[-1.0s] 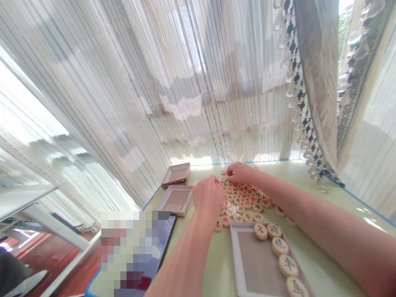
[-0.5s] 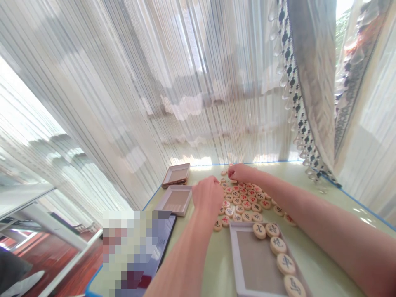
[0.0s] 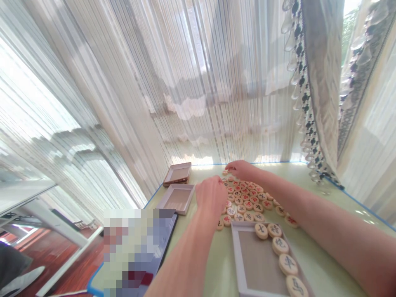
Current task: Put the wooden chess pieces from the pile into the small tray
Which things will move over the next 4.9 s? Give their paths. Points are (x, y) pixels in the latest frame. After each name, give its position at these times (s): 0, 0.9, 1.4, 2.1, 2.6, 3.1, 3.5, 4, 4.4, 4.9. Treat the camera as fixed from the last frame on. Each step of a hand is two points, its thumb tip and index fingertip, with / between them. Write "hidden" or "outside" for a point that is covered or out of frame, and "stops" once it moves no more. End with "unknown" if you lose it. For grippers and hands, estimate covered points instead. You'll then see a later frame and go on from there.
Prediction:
left hand: (216, 182)/(222, 186) (212, 188)/(217, 188) (209, 196)/(212, 183) (229, 211)/(237, 189) (216, 185)/(221, 183) (216, 185)/(219, 185) (225, 194)/(228, 194) (232, 191)/(236, 194) (233, 195)/(236, 201) (240, 219)/(240, 219)
right hand: (230, 171)/(225, 172) (233, 172)/(233, 175) (239, 168)/(234, 169) (248, 174)/(241, 173) (232, 169)/(222, 168) (264, 191)/(258, 190) (272, 193)/(265, 191) (265, 198)/(260, 196) (264, 200)/(262, 199) (267, 198)/(267, 196)

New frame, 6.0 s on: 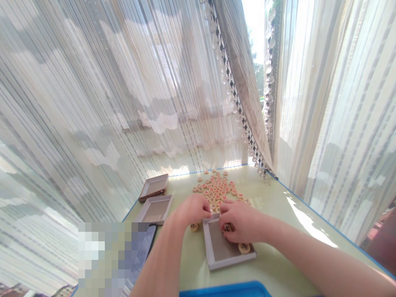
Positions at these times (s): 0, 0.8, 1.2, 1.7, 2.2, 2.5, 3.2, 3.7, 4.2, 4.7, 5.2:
round wooden chess piece: hidden hidden hidden hidden hidden hidden hidden hidden (236, 202) (238, 201) (228, 208)
left hand: (208, 215)/(207, 219) (208, 216)/(207, 219) (208, 216)/(208, 218) (210, 219)/(211, 221) (213, 208)/(214, 212) (215, 205)/(216, 208) (208, 203)/(209, 208) (212, 208)/(213, 211) (211, 214)/(210, 217) (214, 212)/(211, 216) (213, 211)/(211, 216)
right hand: (227, 234)/(224, 232) (230, 209)/(227, 212) (233, 200)/(229, 203) (235, 199)/(227, 202) (244, 192)/(242, 196) (243, 199)/(240, 196) (235, 201)/(231, 204) (237, 202)/(236, 200) (235, 202)/(235, 203) (239, 205)/(235, 203) (228, 216)/(227, 211)

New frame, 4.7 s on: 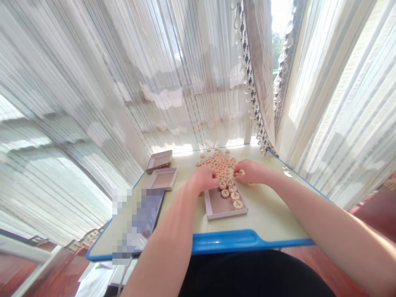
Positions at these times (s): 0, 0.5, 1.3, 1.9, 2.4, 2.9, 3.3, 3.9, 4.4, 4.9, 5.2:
round wooden chess piece: (236, 175) (227, 178) (223, 189) stops
round wooden chess piece: hidden hidden hidden hidden (232, 174) (227, 174) (218, 198) (221, 199) (224, 197) stops
left hand: (214, 181)/(211, 184) (213, 181)/(211, 184) (212, 179)/(213, 184) (210, 177)/(218, 179) (211, 175)/(218, 178) (210, 176)/(217, 178) (211, 177)/(216, 180) (210, 186)/(211, 184) (211, 181)/(213, 181) stops
right hand: (237, 177)/(233, 175) (227, 183)/(226, 180) (225, 193)/(223, 191) (236, 174)/(228, 178) (234, 177)/(231, 176) (227, 178)/(225, 175) (221, 201)/(217, 198) (222, 204)/(220, 202) (225, 203)/(222, 202) stops

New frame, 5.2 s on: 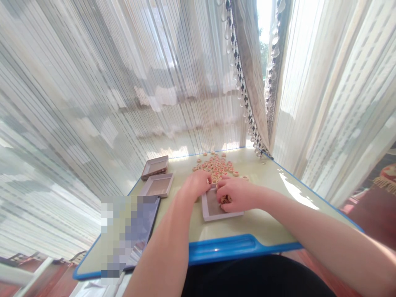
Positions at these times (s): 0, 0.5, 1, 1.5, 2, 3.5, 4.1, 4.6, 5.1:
round wooden chess piece: hidden hidden hidden hidden (229, 173) (222, 197) (224, 200) stops
left hand: (209, 186)/(211, 185) (213, 184)/(211, 186) (209, 181)/(210, 186) (209, 181)/(207, 187) (207, 181)/(207, 182) (207, 181)/(209, 182) (207, 181)/(208, 185) (210, 181)/(210, 184) (210, 177)/(212, 171)
right hand: (225, 206)/(222, 205) (225, 188)/(219, 187) (233, 177)/(222, 180) (233, 176)/(230, 179) (233, 176)/(227, 172) (225, 199)/(222, 196) (226, 204)/(224, 199) (226, 201)/(225, 197) (223, 180)/(229, 186)

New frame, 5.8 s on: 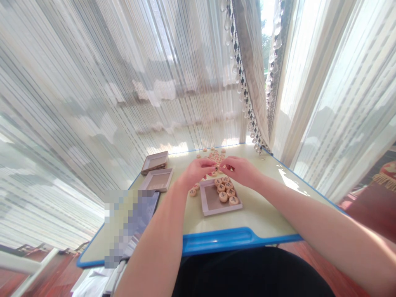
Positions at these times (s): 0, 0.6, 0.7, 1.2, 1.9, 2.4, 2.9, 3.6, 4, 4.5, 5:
small white cardboard tray: (220, 197) (220, 197) (220, 197) (220, 197) (220, 197) (220, 197) (220, 197) (222, 188) stops
round wooden chess piece: hidden hidden hidden hidden hidden hidden hidden hidden (209, 174) (215, 183) (216, 189)
left hand: (216, 169)/(217, 167) (217, 168)/(219, 169) (212, 166)/(214, 167) (207, 175)/(213, 177) (206, 174)/(215, 174) (211, 176)/(212, 174) (206, 167)/(204, 168) (210, 168)/(206, 169) (214, 176)/(209, 175) (215, 184)/(216, 184) (217, 190)/(214, 191)
right hand: (222, 169)/(221, 170) (220, 171)/(219, 167) (223, 168)/(223, 164) (231, 173)/(229, 172) (229, 173)/(227, 173) (230, 173)/(227, 171) (221, 202)/(208, 168) (228, 201)/(213, 168) (220, 186)/(214, 165) (223, 165)/(220, 169) (224, 162)/(222, 169)

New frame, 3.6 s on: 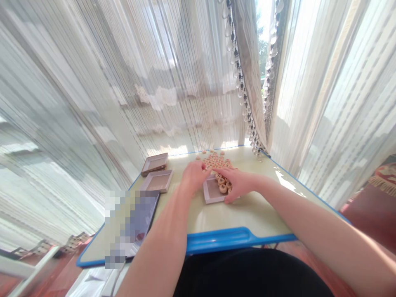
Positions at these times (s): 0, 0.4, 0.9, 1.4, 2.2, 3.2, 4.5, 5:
round wooden chess piece: hidden (209, 175) (214, 185) (216, 190) (217, 189) hidden hidden hidden
left hand: (210, 170)/(205, 171) (213, 177)/(208, 177) (214, 186)/(216, 185) (217, 191)/(214, 192) (219, 193)/(218, 195) (217, 187)/(218, 191) (215, 184)/(218, 189) (215, 183)/(219, 189)
right hand: (227, 202)/(213, 169) (219, 187)/(213, 167) (222, 166)/(219, 170) (223, 164)/(222, 170) (223, 165)/(224, 173) (223, 186)/(222, 187) (223, 184)/(223, 184) (226, 176)/(223, 179)

